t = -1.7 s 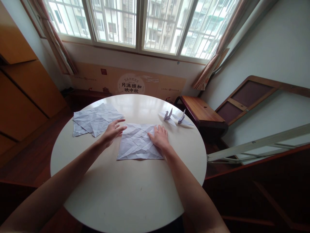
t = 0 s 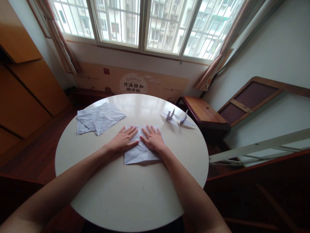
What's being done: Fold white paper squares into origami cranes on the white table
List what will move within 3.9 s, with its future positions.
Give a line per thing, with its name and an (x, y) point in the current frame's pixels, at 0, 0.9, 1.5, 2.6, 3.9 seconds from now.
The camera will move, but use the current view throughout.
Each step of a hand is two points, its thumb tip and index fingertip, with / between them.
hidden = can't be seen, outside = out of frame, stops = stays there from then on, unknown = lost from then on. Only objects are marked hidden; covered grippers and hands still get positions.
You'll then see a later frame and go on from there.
right hand: (140, 136)/(142, 128) (148, 132)/(152, 126) unknown

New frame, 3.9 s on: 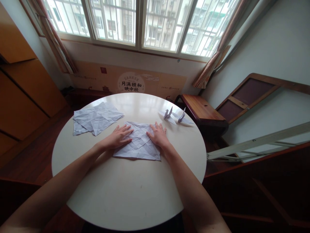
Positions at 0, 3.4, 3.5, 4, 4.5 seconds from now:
left hand: (132, 140)/(133, 131) outside outside (124, 124)/(125, 120) (133, 134)/(134, 129)

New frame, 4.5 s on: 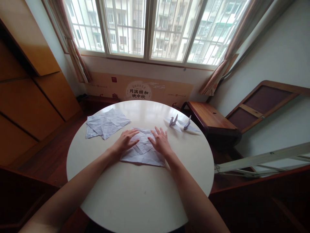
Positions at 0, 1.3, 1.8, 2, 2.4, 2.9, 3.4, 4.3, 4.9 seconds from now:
creased white paper square: (144, 148) (146, 147) (145, 143) (144, 139) (142, 134) (150, 131) (144, 135) stops
left hand: (139, 140)/(140, 135) (142, 156)/(147, 144) (142, 159)/(148, 151) (142, 153)/(145, 146) (139, 139)/(138, 144) (133, 132)/(138, 129) (134, 135)/(135, 126) (137, 141)/(139, 135) (138, 143)/(142, 138)

